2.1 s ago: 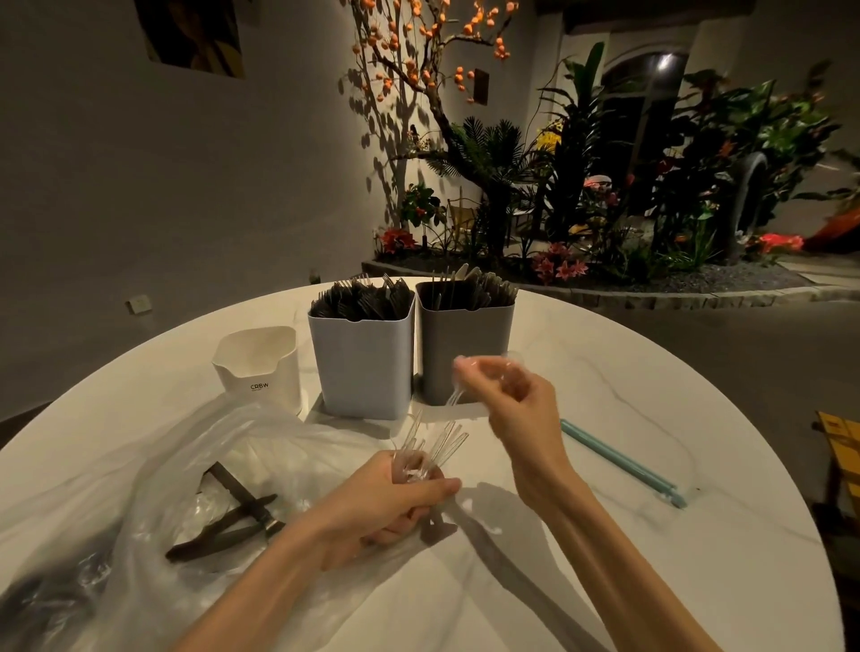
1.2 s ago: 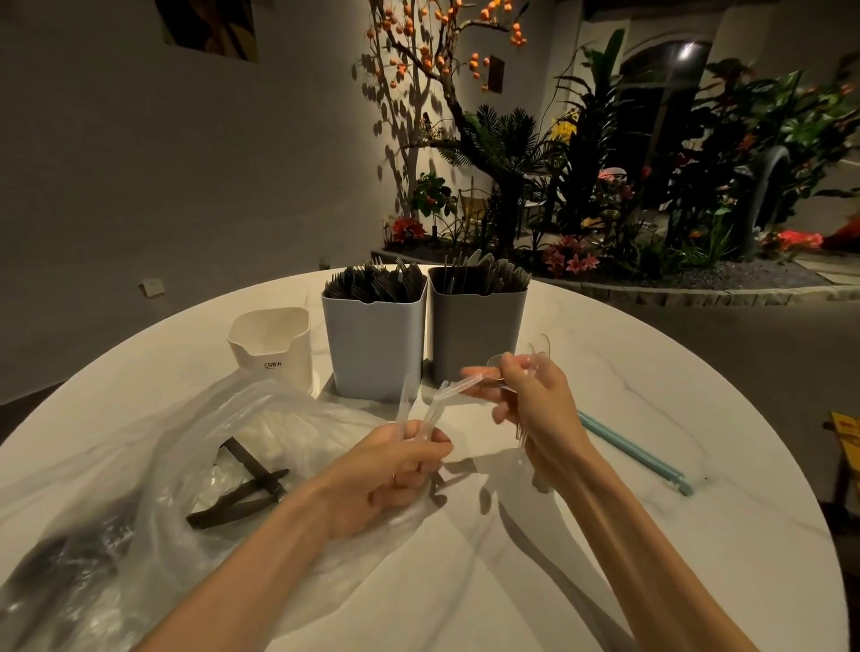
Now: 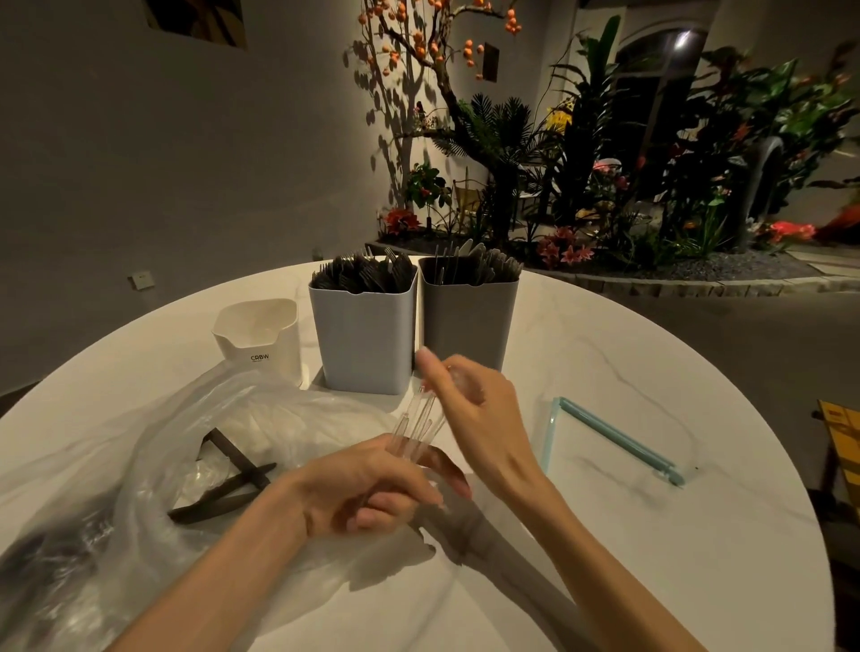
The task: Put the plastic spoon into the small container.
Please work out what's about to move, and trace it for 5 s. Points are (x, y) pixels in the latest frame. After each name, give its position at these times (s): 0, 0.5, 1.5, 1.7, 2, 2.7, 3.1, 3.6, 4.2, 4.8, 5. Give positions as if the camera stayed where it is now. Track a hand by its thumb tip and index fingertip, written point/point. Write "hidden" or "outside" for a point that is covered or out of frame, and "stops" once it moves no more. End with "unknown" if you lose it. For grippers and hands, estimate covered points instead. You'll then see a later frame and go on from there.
bunch of clear plastic spoons: (425, 421) (410, 436) (434, 416) (431, 402) (402, 403) (423, 440) (464, 409) (431, 420) (443, 431) (456, 393) (459, 402)
clear plastic spoon: hidden hidden hidden hidden (394, 509) (387, 542) (386, 527) hidden hidden hidden hidden
left hand: (439, 505)/(461, 496) (441, 504)/(458, 494) (431, 407)/(451, 416) (438, 402)/(447, 400) (416, 381)/(431, 403) (436, 441)/(445, 450) (425, 396)/(430, 387) (384, 367)/(394, 374) (276, 338)/(311, 348) (411, 386)/(420, 412) (424, 437)/(426, 407)
right hand: (423, 353)/(423, 396) (404, 389)/(394, 421) (439, 383)/(434, 418) (449, 385)/(441, 412) (418, 378)/(405, 420) (406, 372)/(413, 406) (467, 358)/(456, 385) (360, 401)/(388, 430) (372, 402)/(402, 438) (409, 363)/(429, 393) (434, 356)/(429, 396)

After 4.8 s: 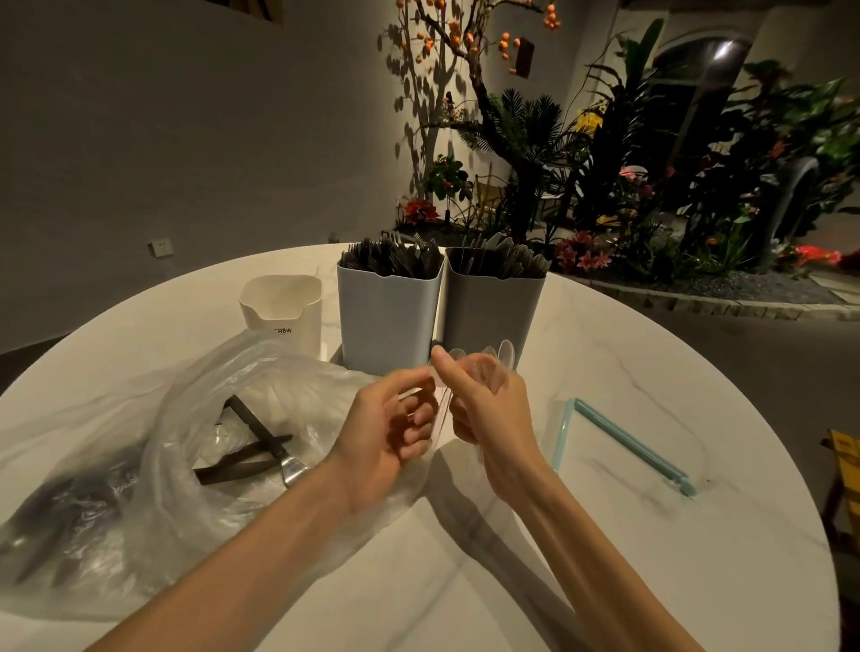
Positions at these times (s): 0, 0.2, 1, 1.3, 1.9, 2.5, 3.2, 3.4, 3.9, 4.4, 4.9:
bunch of clear plastic spoons: (478, 383) (479, 393) (544, 374) (532, 376) (485, 386) (475, 392) (495, 389) (464, 399) (464, 401) (502, 368) (333, 247)
left hand: (433, 371)/(440, 398) (443, 423)/(445, 395) (432, 413)/(452, 431) (448, 533)/(426, 510) (451, 404)/(462, 429) (453, 424)/(455, 424) (425, 409)/(436, 372) (459, 385)/(463, 341) (491, 396)/(496, 368) (448, 365)/(443, 332) (343, 329)/(355, 300)
right hand: (435, 348)/(450, 381) (458, 344)/(449, 384) (506, 324)/(515, 360) (480, 337)/(510, 377) (438, 355)/(435, 388) (437, 354)/(434, 390) (436, 369)/(454, 395) (421, 404)/(421, 415) unknown

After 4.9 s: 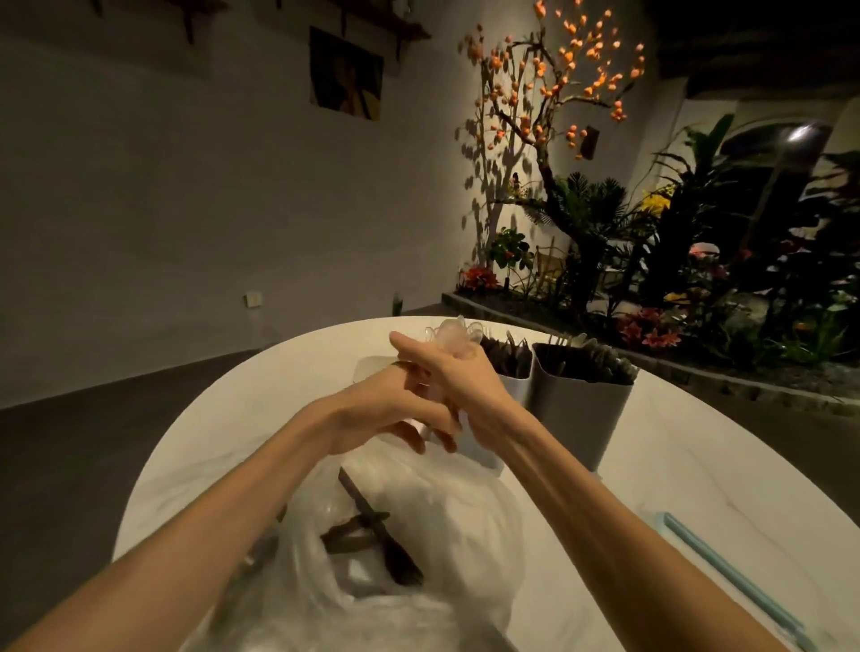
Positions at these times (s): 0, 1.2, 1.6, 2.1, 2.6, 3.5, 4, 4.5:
bunch of clear plastic spoons: (450, 352) (384, 328) (383, 349) (368, 378) (380, 382) stops
translucent plastic bag: (370, 551) (370, 551) (370, 551) (370, 551) (370, 551) (324, 572) (290, 553) (300, 557)
bunch of metal forks and knives: (370, 531) (370, 531) (370, 531) (370, 531) (370, 531) (370, 531) (370, 531) (307, 522)
left hand: (455, 425)/(464, 398) (406, 334)/(394, 349) (397, 404)/(374, 335) (383, 412)/(359, 349) (354, 360)/(342, 313) (296, 557)/(309, 493) (289, 544)/(261, 515) (285, 462)/(300, 428)
right hand: (394, 333)/(412, 359) (360, 281)/(386, 309) (381, 319)/(385, 340) (360, 370)/(371, 379) (373, 347)/(386, 360) (365, 572)/(355, 492) (335, 548)/(350, 498) (302, 556)/(306, 474)

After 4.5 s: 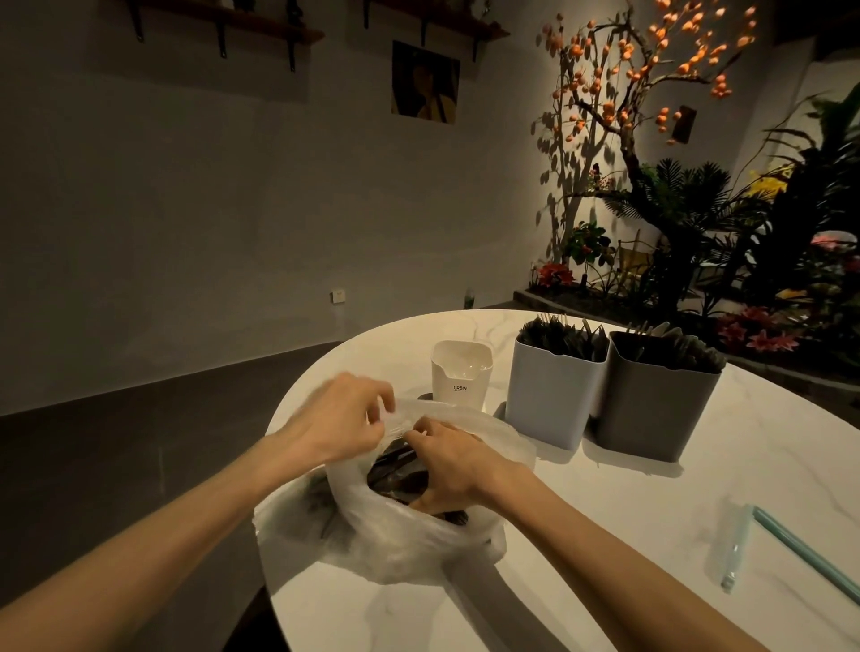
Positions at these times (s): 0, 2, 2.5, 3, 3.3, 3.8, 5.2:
translucent plastic bag: (403, 497) (419, 507) (443, 526) (492, 532) (501, 530) (487, 529) (476, 460)
bunch of metal forks and knives: (403, 477) (437, 500) (470, 505) (508, 510) (521, 514) (509, 504) (520, 446)
left hand: (387, 424)/(397, 398) (415, 396)/(419, 387) (378, 388)/(369, 440) (417, 411)/(419, 441) (400, 393)/(398, 427) (407, 418)/(400, 420) (437, 327)/(442, 337)
right hand: (399, 505)/(401, 440) (350, 501)/(359, 490) unknown

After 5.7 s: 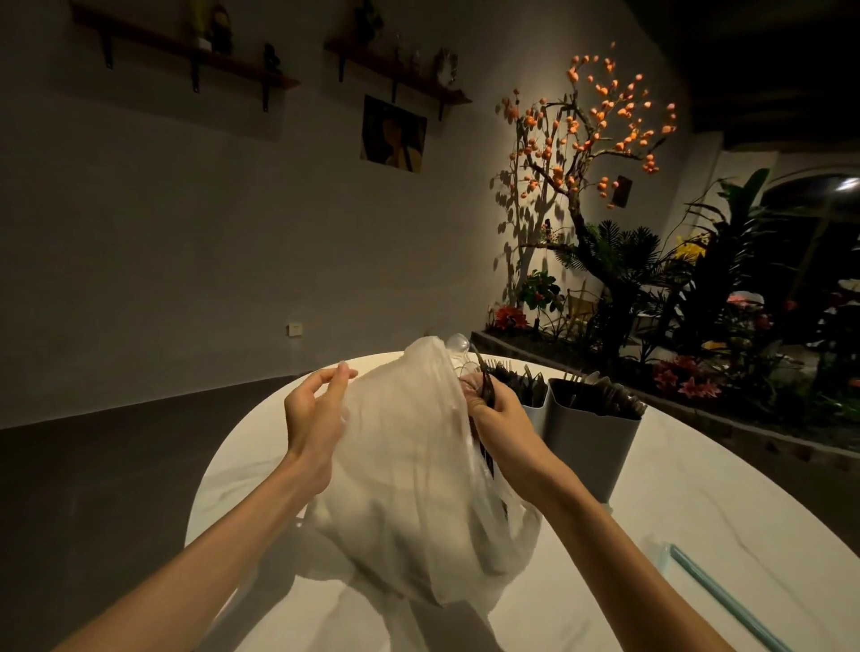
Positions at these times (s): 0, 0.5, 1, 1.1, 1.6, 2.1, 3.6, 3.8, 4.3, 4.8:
translucent plastic bag: (410, 484) (418, 515) (419, 612) (402, 573) stops
bunch of metal forks and knives: (484, 423) (503, 452) (567, 457) (578, 466) (562, 605) (543, 612) (528, 643) (523, 635) (503, 615) (514, 594)
metal table knife: hidden hidden hidden hidden hidden hidden outside outside (463, 640) outside
left hand: (344, 358)/(359, 378) (395, 453)/(395, 434) (482, 630)/(469, 580) (455, 643)/(444, 583) (470, 495)/(489, 497) (557, 507)/(554, 538) (518, 515)/(527, 510) (515, 517)/(523, 511) (513, 510)/(527, 521) (503, 496)/(516, 499)
right hand: (458, 382)/(449, 393) (505, 384)/(493, 391) (594, 395)/(576, 399) (610, 405)/(596, 407) (560, 530)/(557, 519) (530, 526)/(512, 529) (525, 579)/(548, 590) (548, 550)/(562, 565) (648, 508)/(644, 522) (553, 529)/(546, 552)

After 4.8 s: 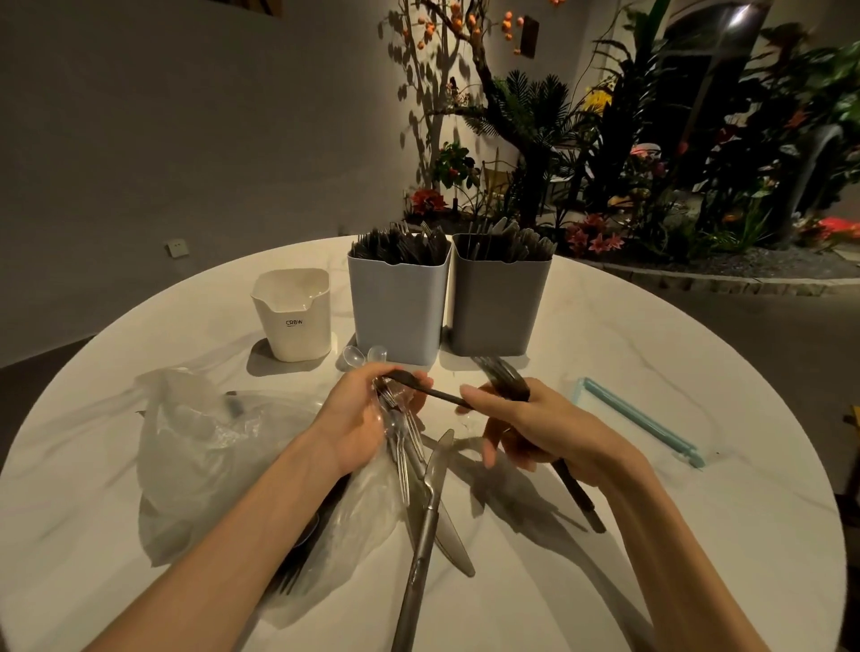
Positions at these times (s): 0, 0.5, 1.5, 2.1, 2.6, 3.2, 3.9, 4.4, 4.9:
bunch of metal forks and knives: (427, 464) (446, 456) (446, 450) (475, 426) (492, 416) (486, 421) (507, 418) (489, 425) (482, 425)
metal table knife: (425, 540) (425, 540) (425, 540) (425, 540) (425, 540) outside (399, 445) (410, 391) (408, 396)
left hand: (407, 370)/(422, 370) (419, 367)/(433, 377) (378, 356)/(387, 354) (404, 366)/(413, 371) (416, 380)/(410, 372) outside/(467, 596) (445, 420)/(447, 430) (456, 445)/(450, 419) (433, 451)/(438, 417)
right hand: (461, 390)/(458, 415) (450, 379)/(437, 411) (407, 441)/(432, 438) (455, 436)/(483, 417) (474, 422)/(505, 407) (462, 426)/(489, 413) (492, 427)/(510, 413) (477, 437)/(493, 429) (475, 442)/(487, 434)

